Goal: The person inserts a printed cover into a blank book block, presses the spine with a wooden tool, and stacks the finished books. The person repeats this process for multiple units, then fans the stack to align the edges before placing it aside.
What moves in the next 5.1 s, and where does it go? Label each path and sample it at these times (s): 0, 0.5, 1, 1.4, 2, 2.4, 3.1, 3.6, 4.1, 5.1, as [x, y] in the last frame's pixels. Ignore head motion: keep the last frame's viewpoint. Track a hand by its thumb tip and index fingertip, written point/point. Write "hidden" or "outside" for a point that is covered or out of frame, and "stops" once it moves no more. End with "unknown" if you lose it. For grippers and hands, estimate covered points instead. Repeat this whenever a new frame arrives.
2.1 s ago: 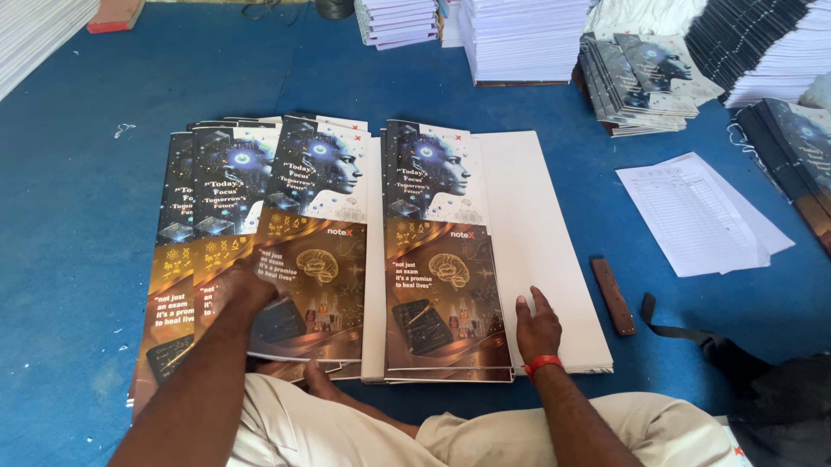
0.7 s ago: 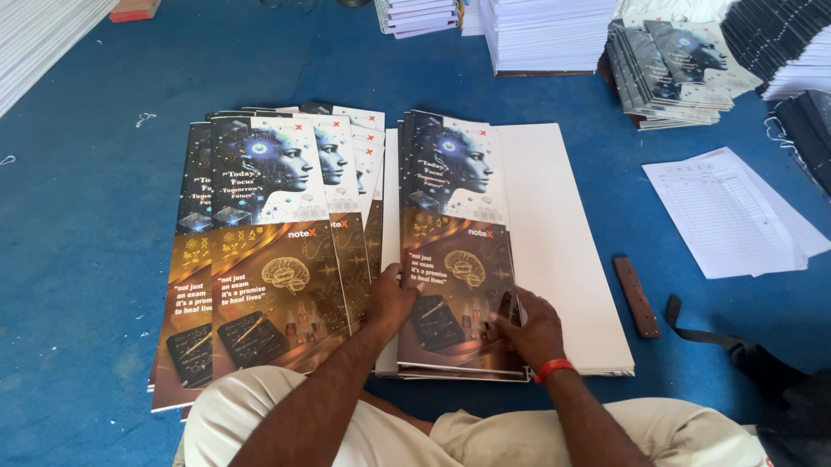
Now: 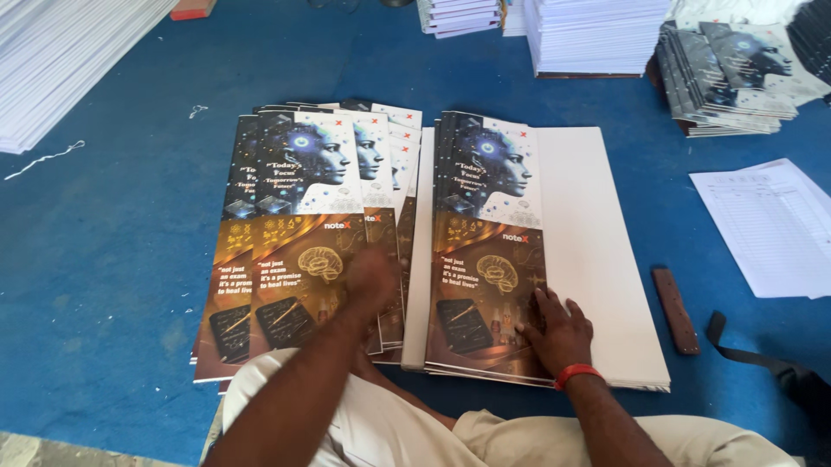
noteX printed booklet: [309, 223] [313, 222] [312, 123] [435, 168] [478, 220] [491, 227] [491, 227] [491, 227] [491, 227] hidden
noteX printed booklet: [378, 217] [378, 217] [378, 217] [378, 217] [378, 217] [378, 217] [343, 215] [362, 200] [390, 136] [490, 229]
left hand: [406, 264]/[390, 256] [311, 265]/[241, 251] [293, 188]/[280, 174] [388, 219]/[378, 198] [438, 254]/[422, 224] [426, 261]/[423, 242] [337, 267]/[286, 241] [318, 231]/[312, 217] [353, 212]/[344, 194] [452, 269]/[437, 248]
right hand: [521, 328]/[541, 290] [519, 329]/[540, 292] [519, 327]/[541, 291] [528, 327]/[545, 292] [514, 328]/[545, 288] [516, 340]/[542, 289] [516, 344]/[542, 294] [516, 344]/[543, 293] [521, 342]/[545, 294] [508, 336]/[527, 293]

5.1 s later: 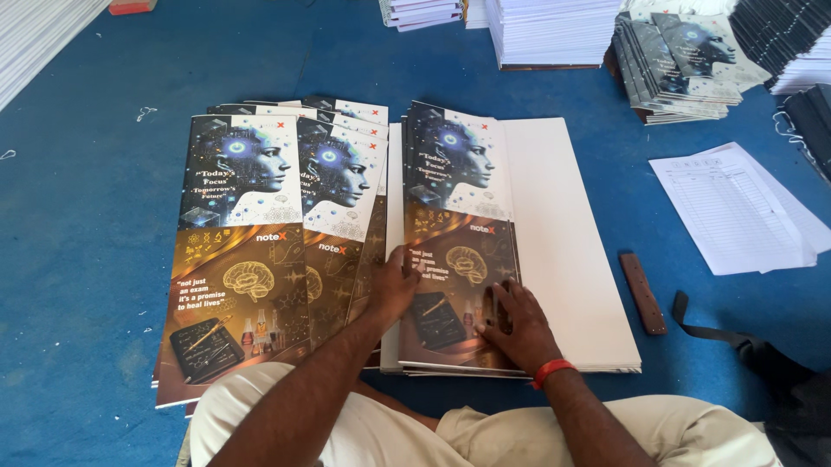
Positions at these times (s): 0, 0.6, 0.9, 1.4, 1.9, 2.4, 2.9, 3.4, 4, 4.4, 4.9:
stack of noteX printed booklets: [458, 228] [458, 228] [458, 228] [488, 213] [537, 183] [524, 225] [536, 256] [596, 289] [563, 314] [540, 350] [578, 349]
left hand: [423, 266]/[407, 246] [374, 251]/[371, 257] [423, 272]/[413, 283] [436, 273]/[423, 273] [460, 244]/[450, 225] [401, 259]/[416, 246] [393, 245]/[405, 213] [483, 274]/[462, 203] [466, 274]/[446, 238] [374, 277]/[351, 238] [342, 273]/[323, 218]
right hand: [481, 329]/[497, 284] [482, 329]/[496, 289] [482, 328]/[494, 289] [485, 329]/[494, 288] [498, 296]/[511, 254] [543, 234]/[528, 189] [581, 246]/[576, 221] [552, 289]/[567, 210] [503, 272]/[519, 218] [567, 290]/[589, 241] [685, 319]/[711, 255]

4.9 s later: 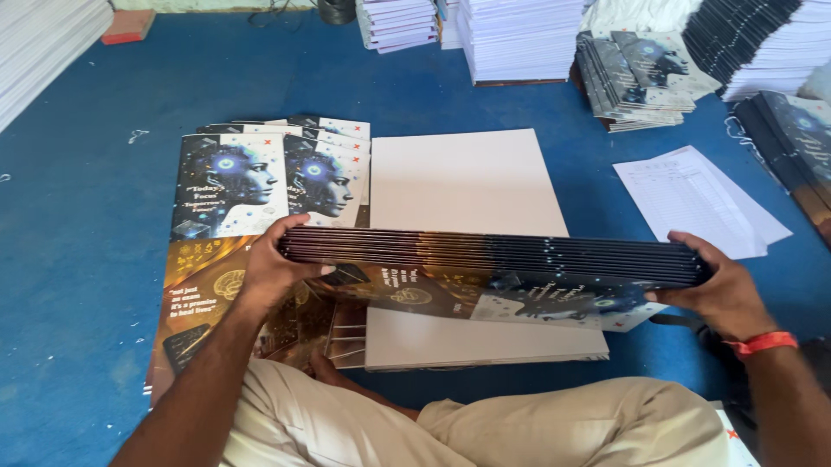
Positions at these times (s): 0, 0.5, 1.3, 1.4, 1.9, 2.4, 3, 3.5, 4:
left hand: [329, 269]/[310, 218] [332, 267]/[312, 221] [319, 252]/[324, 241] [321, 258]/[325, 243] [306, 251]/[315, 242] [300, 258]/[310, 245] [342, 258]/[345, 239] [367, 268]/[374, 227] [393, 258]/[391, 243]
right hand: [652, 300]/[674, 239] [640, 284]/[667, 229] [487, 259]/[492, 226] [485, 251]/[491, 238] [486, 248]/[492, 241] stops

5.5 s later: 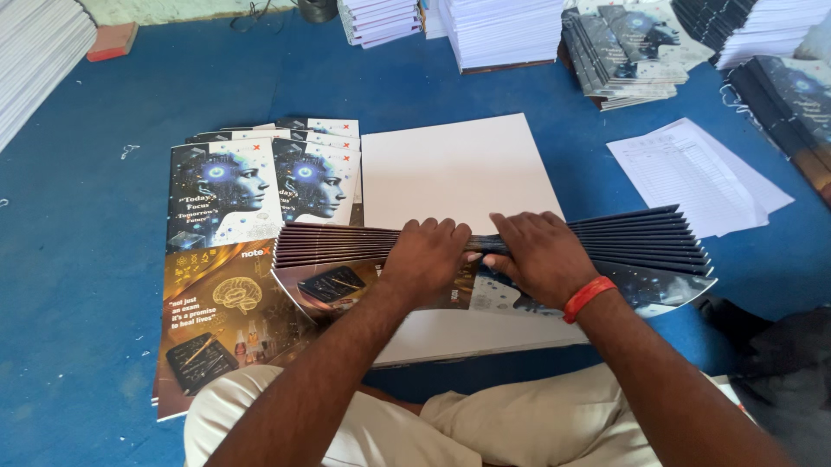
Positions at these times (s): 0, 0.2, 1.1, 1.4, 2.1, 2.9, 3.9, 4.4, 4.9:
left hand: [469, 254]/[457, 240] [469, 252]/[453, 243] [488, 243]/[498, 243] [490, 243]/[501, 240] [488, 243]/[496, 243] [491, 251]/[498, 236] [348, 275]/[338, 249] [315, 272]/[298, 237] [317, 278]/[291, 230]
right hand: [487, 258]/[496, 211] [503, 254]/[505, 226] [566, 248]/[564, 230] [577, 247]/[563, 230] [624, 253]/[621, 231] [642, 244]/[661, 179] [638, 264]/[645, 226] [643, 266]/[655, 224] [641, 264]/[672, 217]

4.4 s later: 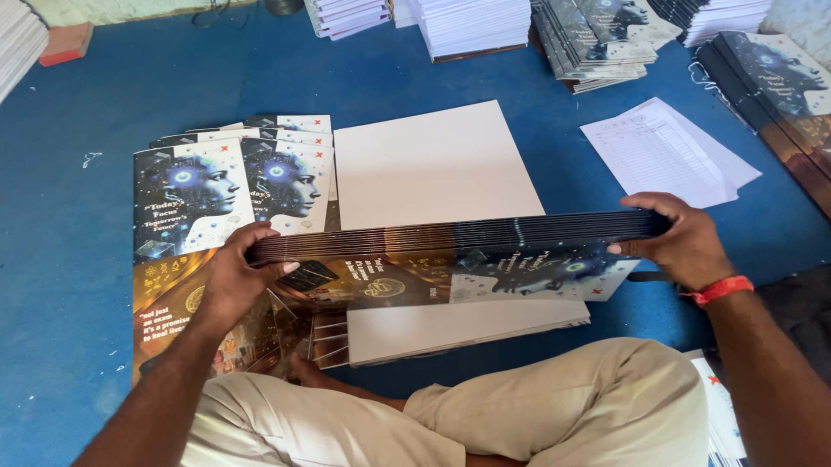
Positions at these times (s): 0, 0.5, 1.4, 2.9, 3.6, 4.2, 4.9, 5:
left hand: [293, 266]/[275, 231] [295, 272]/[266, 224] [269, 275]/[262, 250] [450, 251]/[439, 234] [458, 256]/[429, 246] [395, 260]/[376, 244] [234, 277]/[247, 258] [233, 279]/[245, 259]
right hand: [615, 248]/[625, 207] [613, 247]/[641, 200] [600, 245]/[618, 213] [447, 238]/[457, 203] [514, 246]/[537, 231] [597, 234]/[607, 221] [604, 230]/[609, 215] [616, 228]/[621, 213]

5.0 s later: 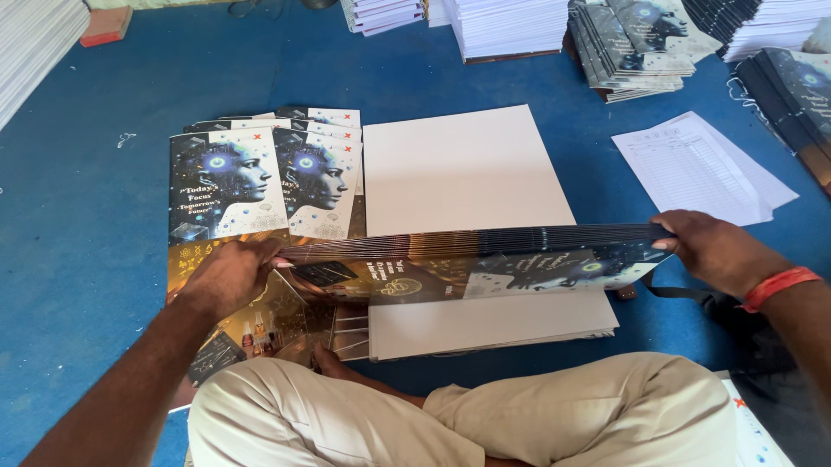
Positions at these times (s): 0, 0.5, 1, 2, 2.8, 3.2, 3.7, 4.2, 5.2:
stack of noteX printed booklets: [473, 261] [472, 262] [458, 282] [463, 194] [447, 198] [466, 252] [490, 226] [597, 167] [583, 218]
left hand: [261, 272]/[273, 253] [270, 274]/[270, 258] [501, 298]/[489, 253] [422, 143]/[423, 140] [388, 169]/[388, 165] [413, 251]/[418, 244] [430, 214]/[443, 210] [507, 158]/[526, 167] [516, 218]/[509, 203]
right hand: [650, 242]/[654, 226] [657, 248]/[657, 226] [664, 249]/[653, 231] [631, 269]/[679, 263] [571, 309]/[558, 294] [579, 326]/[577, 305] [615, 342]/[617, 314] [811, 300]/outside [595, 254]/[585, 241]

